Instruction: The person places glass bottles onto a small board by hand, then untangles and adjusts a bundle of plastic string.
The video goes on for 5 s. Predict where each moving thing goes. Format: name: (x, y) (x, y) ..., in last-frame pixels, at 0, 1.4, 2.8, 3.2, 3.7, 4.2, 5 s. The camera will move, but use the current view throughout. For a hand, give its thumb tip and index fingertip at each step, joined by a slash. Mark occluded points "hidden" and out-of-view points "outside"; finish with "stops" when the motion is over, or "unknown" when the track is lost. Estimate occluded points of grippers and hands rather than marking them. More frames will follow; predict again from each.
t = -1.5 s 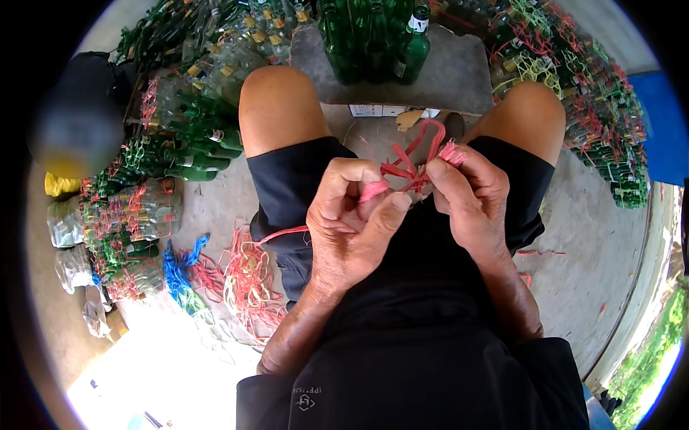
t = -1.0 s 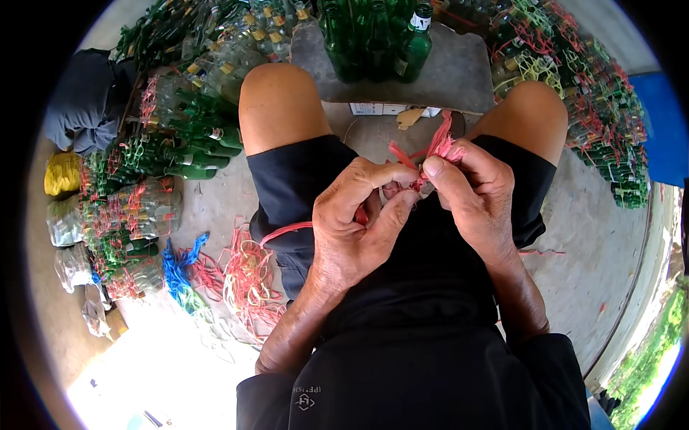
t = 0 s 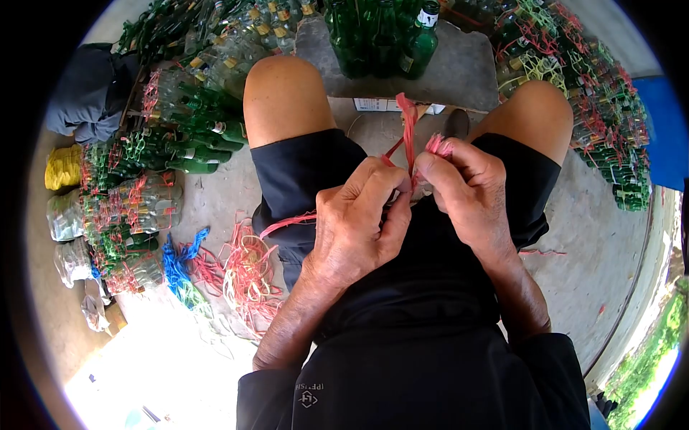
red plastic string bundle: (411, 159) (422, 173) (417, 171) (421, 179) (424, 179) (437, 186) (463, 159)
left hand: (400, 193)/(404, 186) (401, 183)/(398, 179) (399, 172)/(400, 170) (401, 171)/(398, 169) (403, 171)/(400, 170) (415, 181)/(414, 171) (393, 176)/(388, 155)
right hand: (424, 162)/(424, 172) (442, 150)/(445, 163) (441, 174)/(435, 145) (431, 183)/(427, 171) (430, 178)/(428, 172) (433, 174)/(433, 174) (549, 132)/(537, 124)

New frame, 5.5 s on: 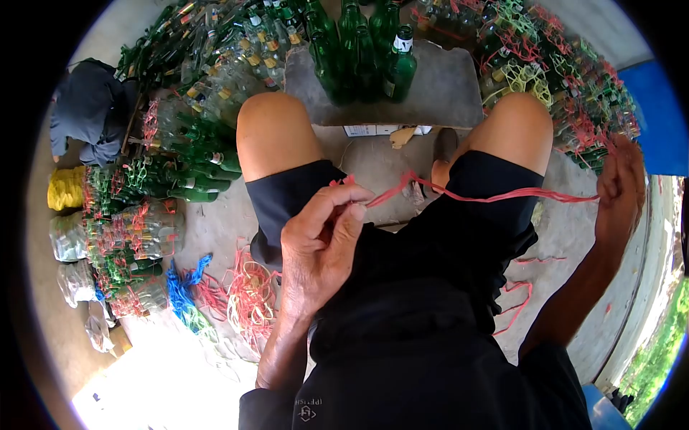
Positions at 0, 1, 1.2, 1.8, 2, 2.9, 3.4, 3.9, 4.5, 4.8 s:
red plastic string bundle: (474, 199) (461, 200) (436, 148) (402, 224) (457, 191) (367, 234) (399, 202) (401, 185) (389, 170) (384, 183)
left hand: (360, 205)/(364, 196) (296, 260)/(298, 273) (306, 248)/(309, 261) (381, 246)/(374, 248) (322, 258)/(322, 261) (333, 250)/(333, 234) (298, 256)/(299, 239) (280, 256)/(281, 248) (191, 246)/(196, 238) (182, 249)/(189, 241)
right hand: (615, 155)/(611, 134) (636, 146)/(631, 143) (628, 146)/(616, 140) (432, 211)/(433, 218) (589, 134)/(575, 131) (385, 219)/(400, 230) (481, 140)/(473, 151) (556, 101)/(545, 114) (639, 134)/(629, 127) (656, 147)/(650, 135)

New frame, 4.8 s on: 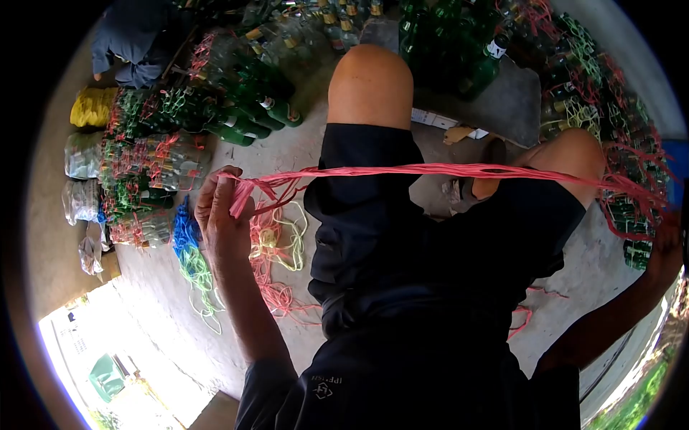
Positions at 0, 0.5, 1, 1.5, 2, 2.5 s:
red plastic string bundle: (474, 171) (484, 175) (459, 152) (435, 161) (475, 155) (486, 159)
left hand: (223, 179)/(232, 173) (289, 167)/(300, 172) (335, 172)/(341, 169) (291, 164)/(301, 162) (302, 173)/(311, 164) (321, 212)/(318, 164)
right hand: (682, 222)/(680, 209) (649, 223)/(644, 213) (437, 183)/(450, 173) (446, 167)/(448, 172) (502, 164)/(490, 165) (514, 161)/(500, 162)

